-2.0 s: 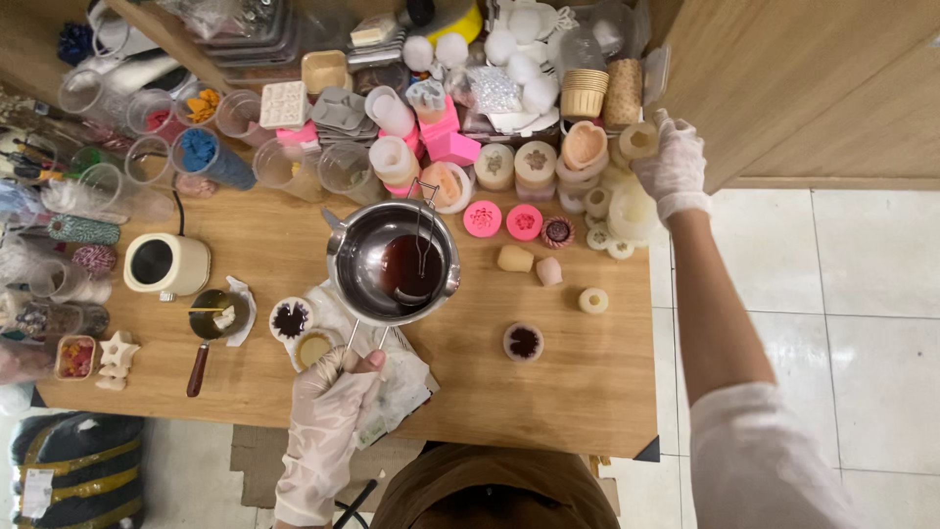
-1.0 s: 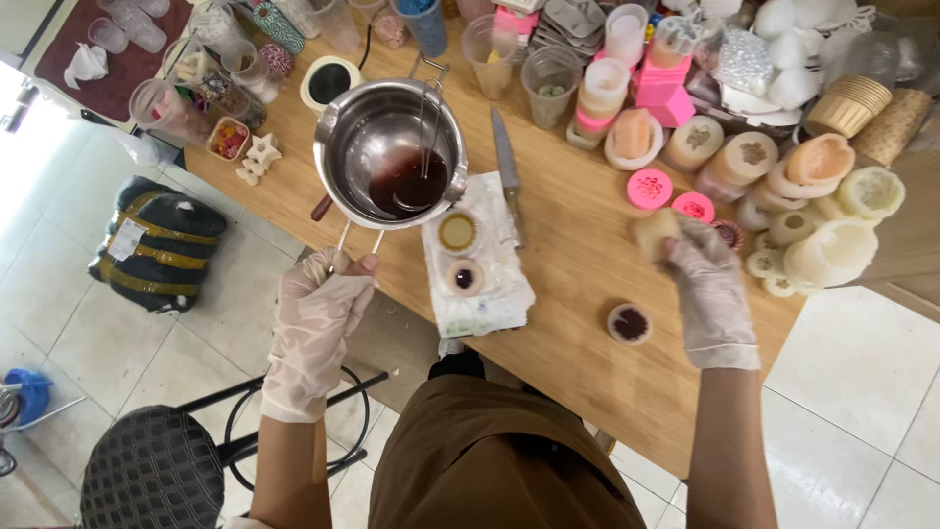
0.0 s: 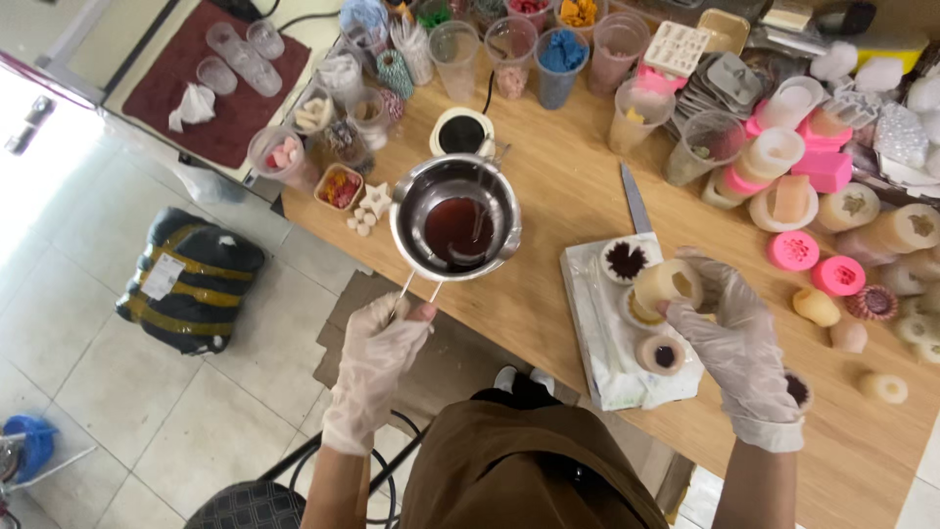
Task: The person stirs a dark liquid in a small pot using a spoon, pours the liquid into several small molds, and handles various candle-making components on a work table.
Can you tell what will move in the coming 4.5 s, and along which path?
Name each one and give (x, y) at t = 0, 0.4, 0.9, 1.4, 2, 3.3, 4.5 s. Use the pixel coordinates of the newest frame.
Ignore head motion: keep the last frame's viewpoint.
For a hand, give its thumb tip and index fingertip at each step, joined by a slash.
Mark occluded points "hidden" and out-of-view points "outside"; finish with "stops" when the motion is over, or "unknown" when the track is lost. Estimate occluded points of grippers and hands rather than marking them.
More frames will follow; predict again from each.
small steel melting pot: (455, 216) (449, 200) (517, 216) (501, 219) (512, 220) (470, 245) (595, 263)
wire-handled metal spoon: (482, 213) (454, 181) (526, 199) (510, 203) (519, 204) (478, 224) (606, 243)
cream cylindrical silicone mold: (665, 287) (754, 322) (719, 403) (661, 349) (684, 327) hidden (653, 352)
small round mold with dark wax: (661, 354) (661, 354) (661, 354) (638, 333) (655, 331) (689, 282) hidden
left hand: (431, 307)/(400, 336) (415, 295)/(391, 314) (466, 300)/(434, 324) (455, 311)/(423, 333) (466, 321)/(451, 338) (449, 352)/(430, 373) (533, 339)/(496, 355)
right hand: (666, 306)/(684, 257) (741, 339)/(775, 299) (705, 411)/(718, 373) (616, 358)/(665, 306) (636, 345)/(663, 314) (685, 295)/(731, 275) (725, 300)/(725, 294)

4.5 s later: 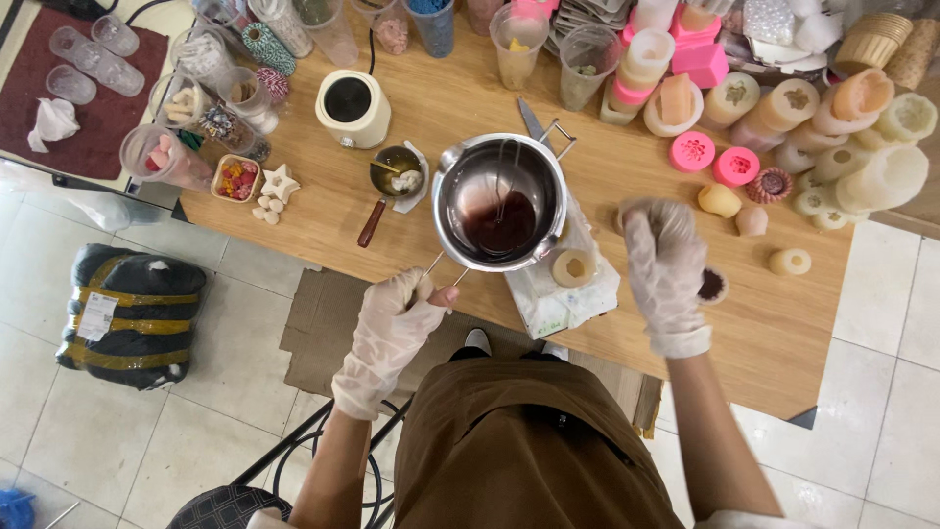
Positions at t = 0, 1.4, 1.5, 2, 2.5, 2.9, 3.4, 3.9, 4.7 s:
small steel melting pot: (499, 201) (568, 229) (575, 230) (581, 237) (574, 229) (569, 227) (572, 227) (575, 233) (582, 234)
wire-handled metal spoon: (505, 179) (574, 238) (587, 234) (604, 230) (598, 223) (610, 221) (618, 227) (616, 230) (609, 253)
left hand: (452, 289)/(416, 312) (513, 304)/(472, 321) (519, 303)/(477, 320) (524, 306)/(483, 318) (518, 296)/(477, 311) (510, 292)/(477, 305) (505, 294)/(479, 305) (509, 294)/(484, 303) (510, 296)/(488, 303)
right hand: (629, 215)/(632, 210) (595, 237)/(606, 249) (599, 243)/(609, 248) (627, 216)/(651, 202) (627, 220)/(617, 227) (663, 249)/(651, 257) (668, 263)/(652, 263) (666, 268)/(653, 267) (641, 293)/(629, 294)

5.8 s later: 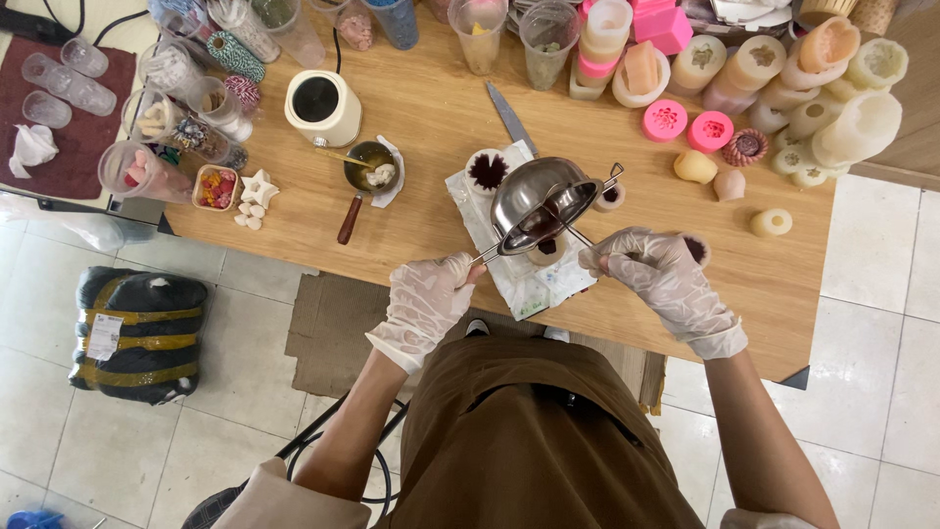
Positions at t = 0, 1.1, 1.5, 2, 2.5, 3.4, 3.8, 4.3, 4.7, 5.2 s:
small steel melting pot: (542, 204) (545, 209) (546, 209) (543, 207) (528, 199) (506, 186) (451, 206) (327, 162) (293, 102) (294, 88)
wire-handled metal spoon: (570, 228) (576, 230) (576, 230) (574, 225) (571, 199) (557, 168) (487, 173) (364, 141) (299, 83) (324, 95)
left hand: (480, 271)/(459, 281) (482, 273)/(459, 283) (482, 273)/(459, 283) (482, 272)/(461, 283) (478, 268)/(441, 284) (472, 273)/(436, 297) (448, 297)/(445, 314) (325, 228)/(327, 237) (289, 155)/(278, 171) (271, 146)/(252, 136)
right hand: (607, 261)/(596, 266) (610, 264)/(600, 266) (610, 264)/(601, 268) (612, 258)/(602, 262) (622, 233)/(611, 232) (612, 189)/(597, 189) (549, 173)/(538, 182) (401, 160)/(397, 161) (322, 98)/(321, 101) (337, 92)/(336, 96)

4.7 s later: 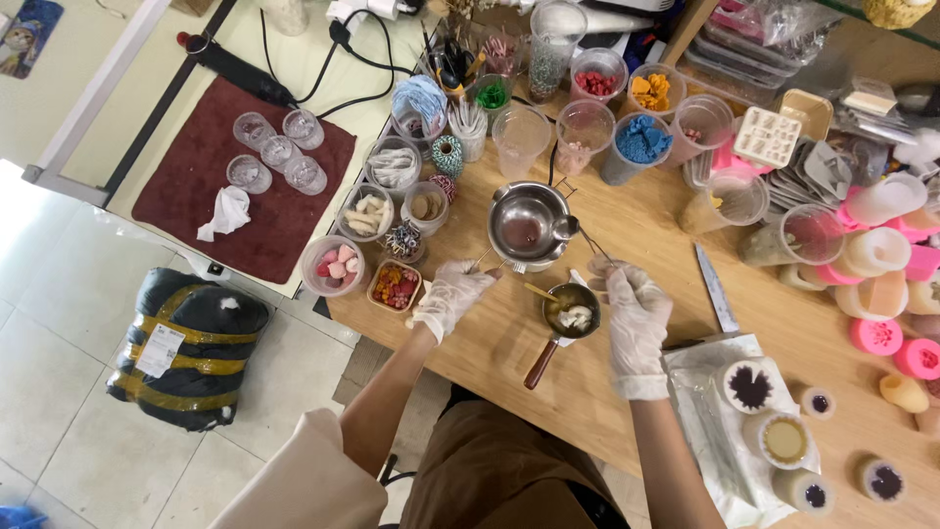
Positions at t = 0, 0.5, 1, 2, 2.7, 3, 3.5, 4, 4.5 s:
small steel melting pot: (529, 225) (547, 218) stops
wire-handled metal spoon: (583, 238) (559, 223) (540, 221) (495, 215) hidden hidden hidden hidden hidden
black heat gun with red tip: (239, 71) (239, 71) (239, 71) outside (392, 190) (447, 158) (518, 152) (517, 160) (539, 150)
left hand: (500, 271)/(481, 284) (492, 264)/(467, 243) (299, 188)/(301, 190) outside (381, 135)/(404, 144) (445, 123)/(446, 118) (532, 124)/(523, 110) (539, 140)/(536, 127) (563, 128)/(557, 111)
right hand: (613, 267)/(600, 262) (579, 227)/(569, 227) (604, 244)/(615, 239) (503, 234)/(511, 223) (436, 262)/(462, 197) (599, 253)/(615, 245) (621, 277)/(619, 271) (620, 283)/(617, 276) (622, 297)/(618, 290)

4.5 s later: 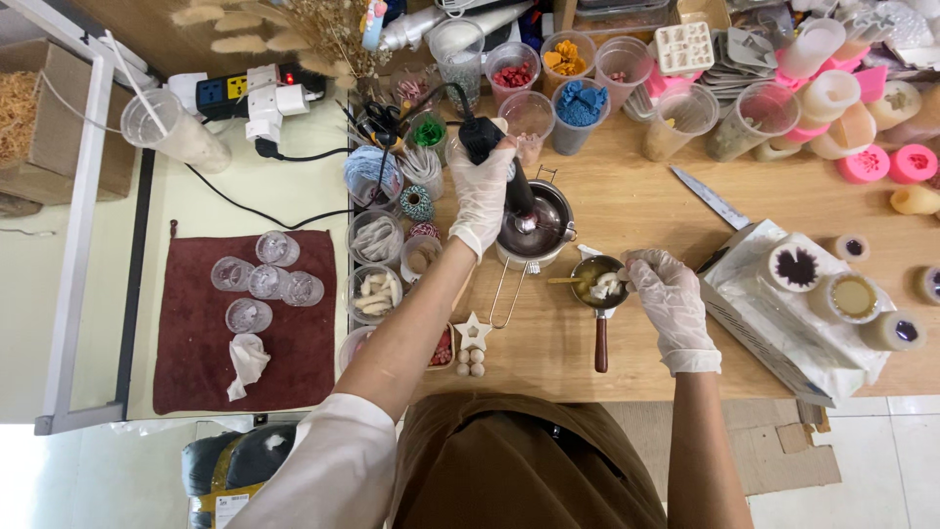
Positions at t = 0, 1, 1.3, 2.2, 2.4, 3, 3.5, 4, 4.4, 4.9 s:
black heat gun with red tip: (502, 170) (512, 170) (513, 161) (489, 156) (492, 168) (488, 166) (306, 148) (226, 243) (204, 243) (225, 254)
left hand: (512, 141)/(499, 128) (525, 138)/(514, 129) (523, 124)/(513, 117) (507, 128)/(495, 116) (503, 132)/(497, 128) (491, 116)/(489, 122) (339, 176)/(301, 127) (282, 225)/(258, 208) (312, 215)/(253, 153) (531, 331)/(521, 286)
right hand: (635, 263)/(627, 258) (632, 267)/(622, 261) (635, 268)/(624, 263) (628, 265)/(620, 261) (626, 265)/(616, 262) (618, 266)/(606, 263) (574, 259)/(566, 255) (513, 225)/(505, 226) (557, 269)/(545, 267) (653, 296)/(634, 287)

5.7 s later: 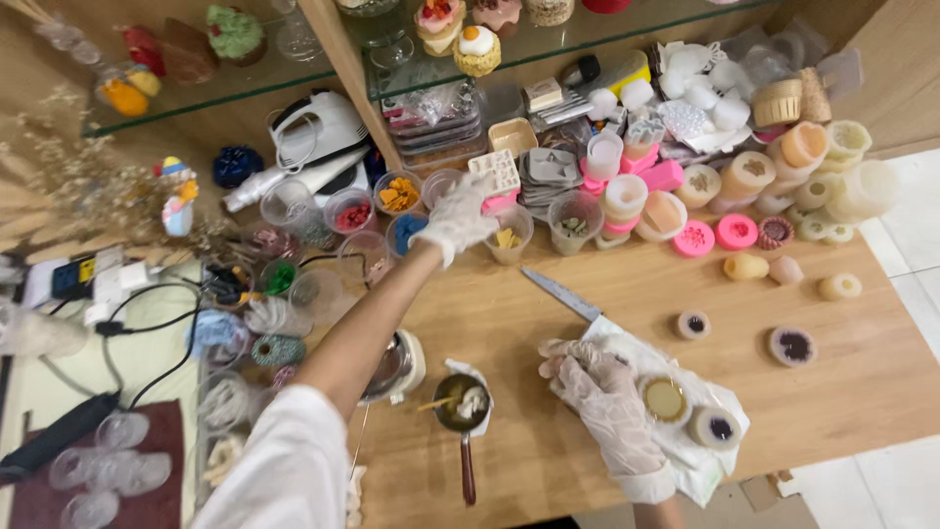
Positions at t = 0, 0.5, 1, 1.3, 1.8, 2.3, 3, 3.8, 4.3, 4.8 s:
white square silicone mold tray: (495, 172) (493, 146) (413, 262) (426, 262) (447, 244) (446, 242) (435, 189) hidden hidden hidden
white flower-pattern silicone mold: hidden hidden (481, 179) (489, 180) (476, 157) (500, 174) (520, 147) (656, 209) (791, 406) (555, 489)
white silicone mold with oval cavities: hidden hidden hidden hidden (474, 178) (437, 243) (448, 188) (485, 185) (519, 182) hidden
small white scalloped silicone mold: hidden hidden hidden hidden hidden (476, 176) (432, 182) (506, 165) (494, 179) (494, 179)
left hand: (500, 222)/(491, 178) (494, 188)/(482, 134) (432, 297)/(389, 228) (449, 295)/(403, 234) (441, 247)/(441, 234) (425, 240)/(421, 228) (432, 186)/(413, 161) (519, 160)/(517, 140) (541, 341)/(550, 320) (536, 503)/(537, 476)
right hand: (563, 364)/(548, 352) (546, 191)/(543, 184) (481, 185)/(497, 173) (492, 168)/(501, 166) (480, 152)/(479, 144) (484, 174)/(488, 158) (520, 150)/(521, 131) (692, 199)/(687, 172) (844, 397)/(837, 384) (602, 489)/(583, 449)

